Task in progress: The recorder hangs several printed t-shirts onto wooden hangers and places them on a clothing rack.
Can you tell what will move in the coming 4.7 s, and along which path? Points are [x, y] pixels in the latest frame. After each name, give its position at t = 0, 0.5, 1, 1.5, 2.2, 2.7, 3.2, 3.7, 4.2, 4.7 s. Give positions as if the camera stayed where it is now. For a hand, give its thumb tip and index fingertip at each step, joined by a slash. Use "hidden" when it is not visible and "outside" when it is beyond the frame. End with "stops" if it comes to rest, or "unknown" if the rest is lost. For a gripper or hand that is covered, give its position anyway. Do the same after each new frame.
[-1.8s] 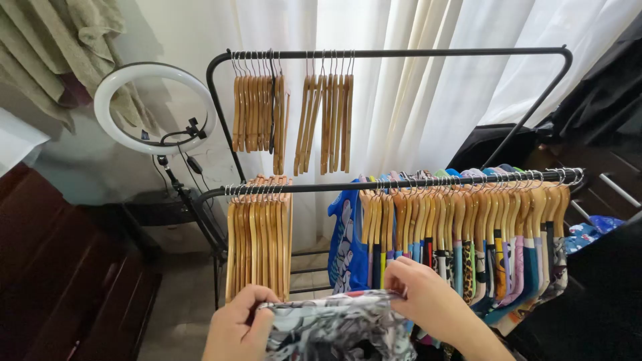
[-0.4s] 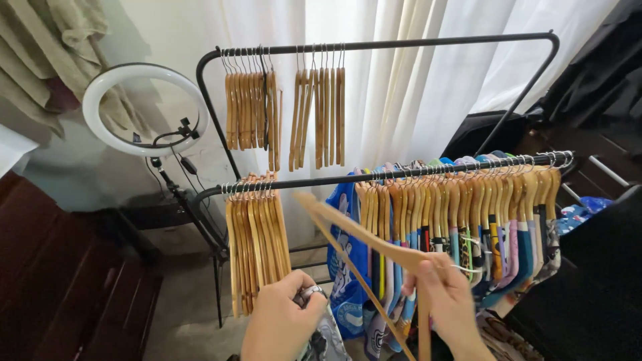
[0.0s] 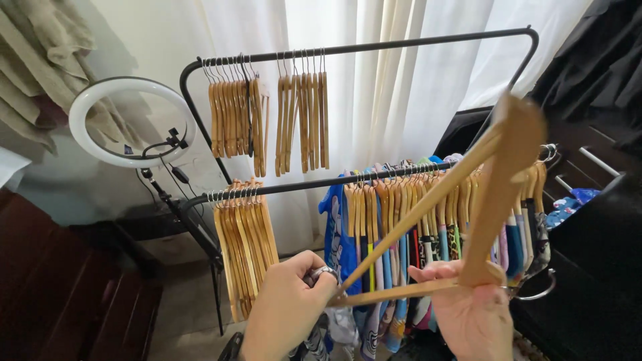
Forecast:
gray and white patterned t-shirt: [316, 336] [309, 319] [371, 343] [377, 346] [392, 345] [382, 345] [318, 354] [334, 311] [316, 272] [325, 263]
wooden hanger: [466, 236] [395, 307] [420, 286] [414, 292] [403, 288] [382, 311] [366, 336] [346, 264] [342, 209] [339, 204]
left hand: [330, 276]/[326, 284] [252, 244]/[258, 248] [308, 311]/[314, 284] [326, 314]/[332, 294] [343, 310]/[333, 295] [329, 334]/[325, 320] [320, 289]/[329, 290] [333, 332]/[337, 312] [360, 337]/[344, 311] outside/[397, 355]
right hand: [495, 282]/[458, 260] [417, 315]/[405, 302] [440, 291]/[430, 276] [431, 295]/[425, 276] [425, 251]/[410, 237] [399, 299]/[384, 272] outside/[388, 344] [355, 289]/[354, 287] [342, 220]/[347, 223] [424, 339]/[426, 332]

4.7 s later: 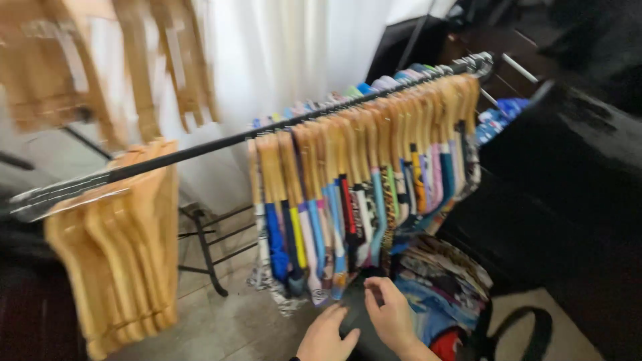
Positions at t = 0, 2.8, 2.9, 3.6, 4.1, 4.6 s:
pink and yellow printed t-shirt: hidden outside [227, 346] [224, 346] outside outside
wooden hanger: hidden hidden hidden hidden [185, 222] [198, 207]
right hand: [367, 292]/[368, 283] outside/[218, 353] [228, 360]/[230, 344] [294, 306]/[299, 290] [181, 229]/[185, 223] [223, 243]/[224, 240]

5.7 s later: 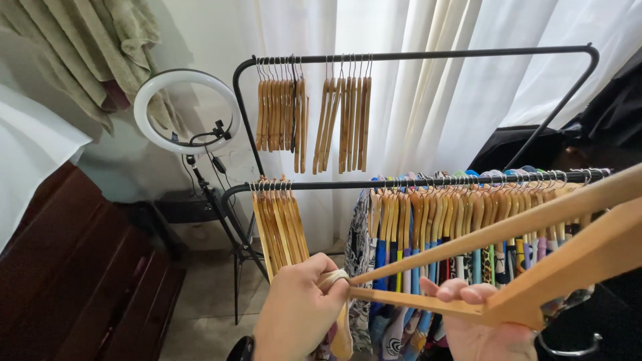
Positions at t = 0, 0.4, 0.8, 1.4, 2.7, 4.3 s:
pink and yellow printed t-shirt: [338, 316] [321, 321] [366, 345] [407, 338] [368, 323] [362, 331]
wooden hanger: [512, 276] [377, 288] [422, 320] [460, 296] [352, 263] [397, 288]
left hand: [343, 280]/[339, 281] [282, 236]/[287, 236] [334, 296]/[328, 290] [326, 298]/[335, 277] [303, 293]/[302, 281] [320, 292]/[337, 290]
right hand: [521, 325]/[485, 297] [412, 311]/[399, 298] [444, 330]/[439, 309] [489, 307]/[478, 286] [464, 300]/[471, 295] [408, 336]/[405, 331]

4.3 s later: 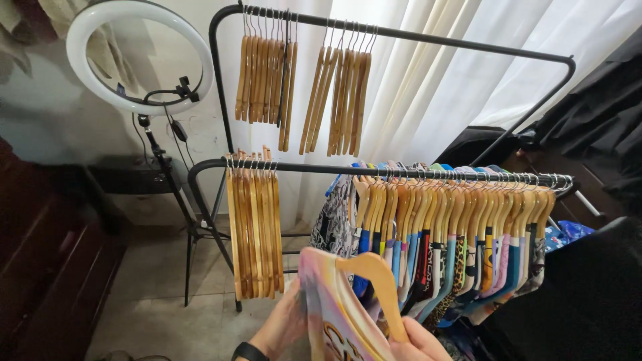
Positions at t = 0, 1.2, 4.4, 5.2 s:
pink and yellow printed t-shirt: [336, 321] [337, 243] stops
wooden hanger: [374, 279] [354, 204] stops
dark blue t-shirt with yellow trim: hidden hidden [341, 339] [323, 337]
left hand: [296, 281]/[311, 278] outside [277, 351]/[285, 345] [293, 314]/[298, 289]
right hand: [386, 329]/[382, 323] outside outside [356, 314]/[363, 294]

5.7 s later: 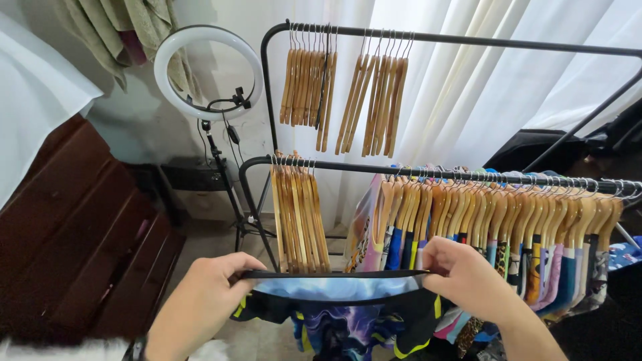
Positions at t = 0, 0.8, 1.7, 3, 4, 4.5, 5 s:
dark blue t-shirt with yellow trim: [339, 316] [324, 340] [369, 312] [406, 341] [423, 344] [381, 329] [359, 321]
wooden hanger: hidden [324, 200] [522, 246] [452, 328] [443, 307] [410, 297] [389, 291]
left hand: [259, 280]/[264, 273] [335, 337]/[334, 325] [368, 280]/[367, 271] [375, 319]/[365, 298] [361, 313]/[359, 297] [352, 305]/[356, 300] [337, 268]/[337, 261]
right hand: [426, 281]/[428, 269] [326, 212]/[326, 208] [532, 290]/[523, 267] [457, 351]/[461, 332] [476, 273]/[456, 262] unknown

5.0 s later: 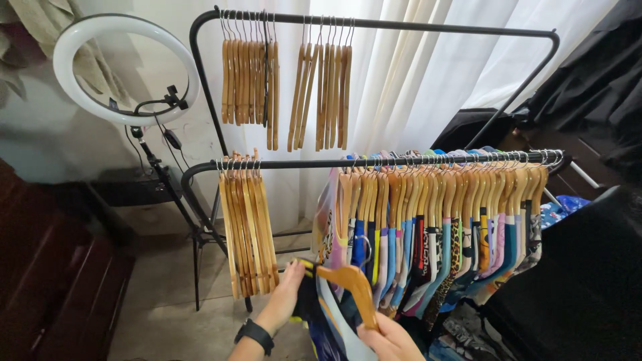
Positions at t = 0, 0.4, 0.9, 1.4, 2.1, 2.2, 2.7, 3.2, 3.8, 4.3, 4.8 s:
dark blue t-shirt with yellow trim: [326, 321] [305, 257] [325, 244] stops
wooden hanger: [353, 286] [334, 193] stops
black and white comic print t-shirt: hidden hidden [470, 344] [470, 344] [473, 333] [472, 347] [398, 321] [344, 327] [361, 334] [346, 320] [326, 322]
left hand: [299, 270]/[299, 261] [320, 288]/[317, 279] [353, 359]/[335, 334] outside/[450, 359] outside [472, 351]/[471, 359] [424, 342]/[424, 323] unknown
right hand: [356, 325]/[351, 317] [326, 216]/[325, 224] [363, 292]/[364, 281] outside [510, 355]/[511, 344] outside/[512, 353] [466, 359]/[476, 321] [394, 320]/[384, 293] [389, 325]/[391, 310] [403, 290]/[422, 285] [373, 298]/[364, 272]

